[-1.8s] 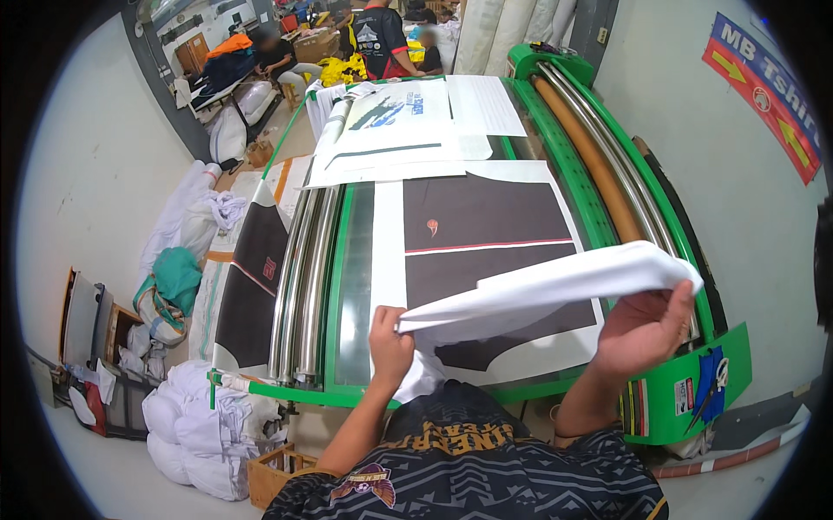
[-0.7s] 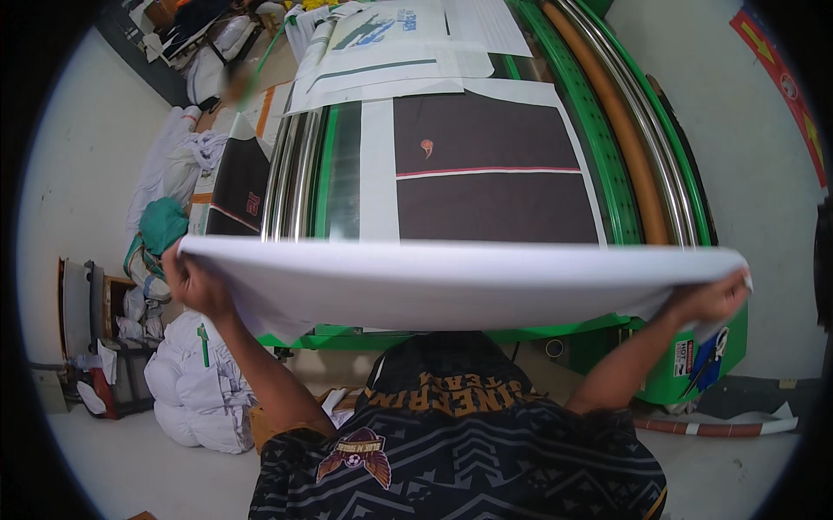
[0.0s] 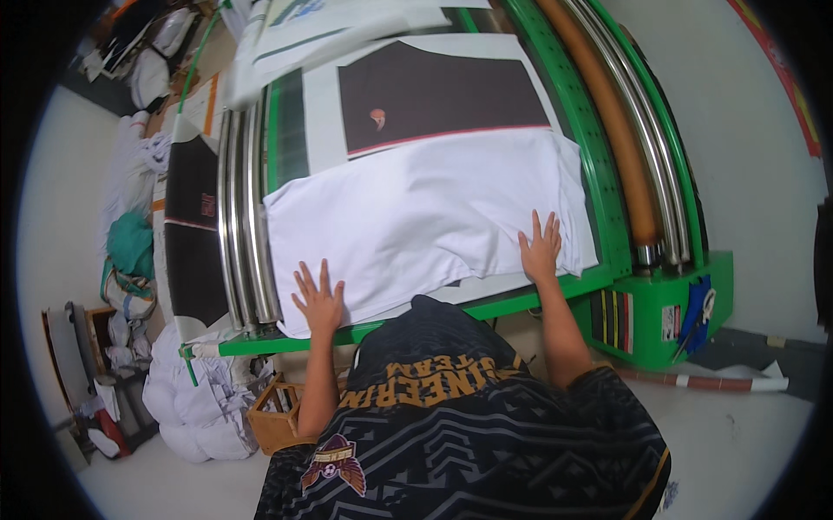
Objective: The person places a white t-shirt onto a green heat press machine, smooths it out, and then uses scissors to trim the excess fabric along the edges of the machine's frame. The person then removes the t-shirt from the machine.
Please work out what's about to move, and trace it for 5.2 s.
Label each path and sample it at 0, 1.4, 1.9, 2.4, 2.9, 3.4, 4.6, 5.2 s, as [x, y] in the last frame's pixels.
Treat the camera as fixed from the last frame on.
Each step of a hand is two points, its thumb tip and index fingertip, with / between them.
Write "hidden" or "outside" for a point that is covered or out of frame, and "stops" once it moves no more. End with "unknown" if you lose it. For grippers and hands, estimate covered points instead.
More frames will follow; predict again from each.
white t-shirt fabric: [423, 227] [456, 224] [458, 216] [460, 220] [438, 225] [428, 231] [431, 225] [435, 217]
left hand: [342, 282]/[323, 259] [336, 292]/[315, 268] [353, 313]/[348, 304] [346, 307]/[345, 301] [352, 295]/[347, 290] [365, 298]/[360, 293] [294, 314]/[292, 304] [250, 309]/[246, 305]
right hand: [521, 235]/[536, 211] [599, 237]/[607, 232] [575, 261]/[576, 255] [576, 246]/[575, 244] [581, 221]/[582, 220] [587, 198]/[589, 199] [646, 175]/[637, 164] [669, 154]/[667, 145]

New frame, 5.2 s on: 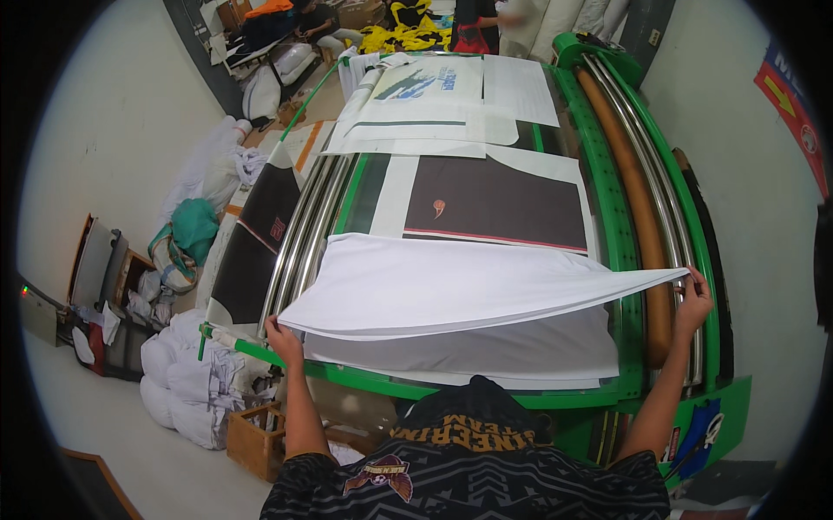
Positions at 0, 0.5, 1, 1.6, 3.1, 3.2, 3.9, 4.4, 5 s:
white t-shirt fabric: [458, 299] [468, 301] [444, 314] [446, 306] [511, 323] [510, 322] [497, 329] [502, 329] [451, 326]
left hand: [280, 322]/[278, 317] [260, 307]/[264, 309] [324, 331]/[320, 327] [319, 346]/[317, 344] [229, 272]/[226, 263] [244, 272]/[242, 261] [264, 284]/[262, 278] [262, 278]/[259, 272] [295, 274]/[289, 265]
right hand: [689, 274]/[689, 265] [733, 279]/[733, 271] [714, 256]/[715, 251] [703, 254]/[704, 250] [672, 278]/[669, 271] [661, 280]/[659, 274] [637, 285]/[642, 272] [638, 287]/[643, 278] [640, 286]/[642, 279]

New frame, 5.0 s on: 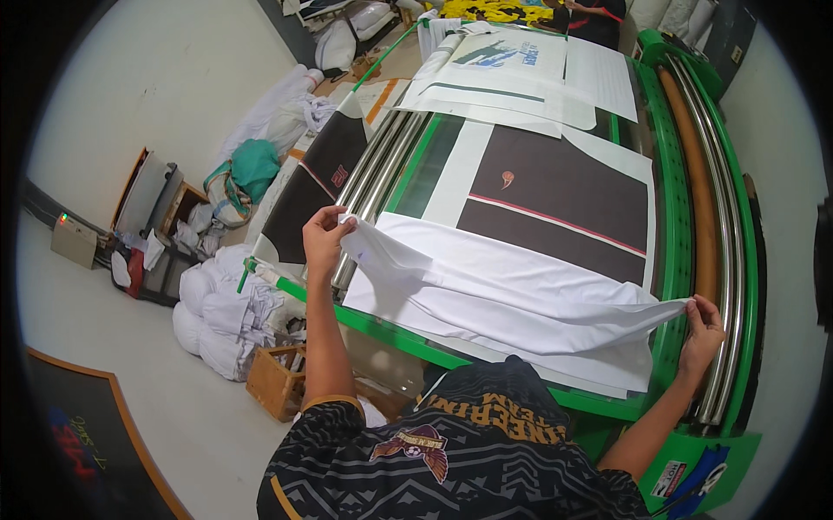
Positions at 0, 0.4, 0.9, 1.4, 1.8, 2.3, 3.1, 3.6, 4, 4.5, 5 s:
white t-shirt fabric: [501, 299] [500, 294] [500, 295] [499, 295] [501, 293] [514, 296] [524, 185] outside [511, 275] [507, 281] [486, 281]
left hand: [352, 219]/[347, 209] [348, 215]/[351, 211] [352, 216]/[348, 207] [347, 209]/[347, 203] [351, 207]/[349, 202] [293, 205]/[292, 201] [234, 44]/[234, 43] [75, 127]/[79, 113] [215, 261]/[219, 251] [276, 283]/[277, 279] [240, 282]/[244, 275]

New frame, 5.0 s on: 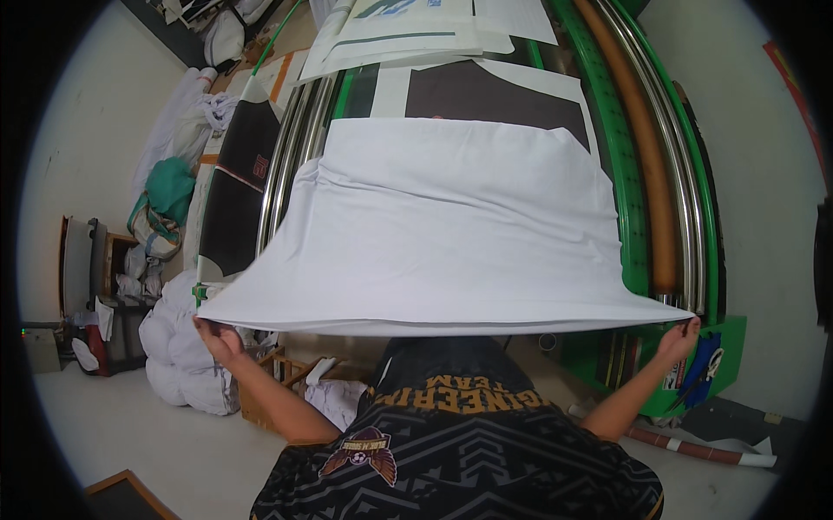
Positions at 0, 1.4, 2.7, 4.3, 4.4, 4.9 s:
white t-shirt fabric: [449, 231] [449, 226] [425, 211] [416, 186] [391, 169] [347, 172]
left hand: [196, 318]/[197, 309] [202, 310]/[202, 307] [427, 246]/[425, 237] [282, 99]/[279, 90] [221, 73]/[219, 63] [121, 80]/[127, 72]
right hand: [695, 320]/[694, 314] [688, 325]/[685, 324] [436, 246]/[440, 230] [442, 320]/[443, 301] [453, 301]/[455, 283] [511, 278]/[508, 267]

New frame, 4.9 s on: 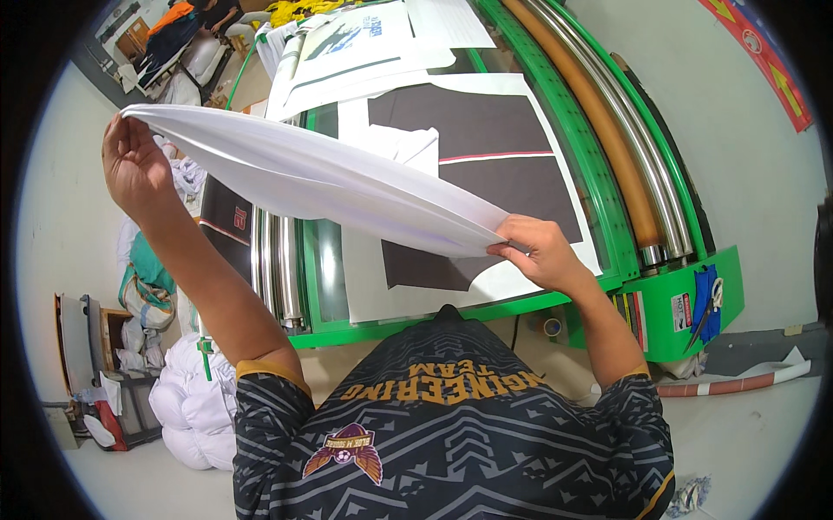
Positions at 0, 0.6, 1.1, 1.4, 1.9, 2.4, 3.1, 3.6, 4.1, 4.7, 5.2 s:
white t-shirt fabric: [338, 182] [355, 155] [340, 128] [353, 82] [405, 48] [318, 132] [363, 182] [338, 228] [341, 215] [376, 52] [412, 38]
left hand: [113, 128]/[118, 121] [92, 124]/[97, 118] [68, 146]/[73, 136] unknown
right hand: [501, 253]/[495, 243] [569, 210]/[554, 180] [611, 133]/[610, 108] [728, 101]/[759, 72] unknown

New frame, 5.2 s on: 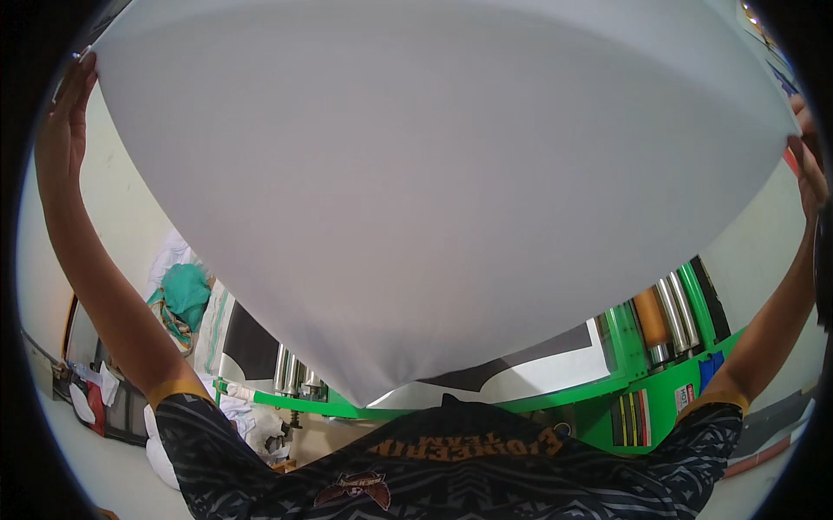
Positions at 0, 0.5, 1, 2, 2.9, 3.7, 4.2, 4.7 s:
white t-shirt fabric: [438, 175] [521, 193] [577, 304] [458, 236] [460, 279] [463, 283] [463, 269] [465, 258]

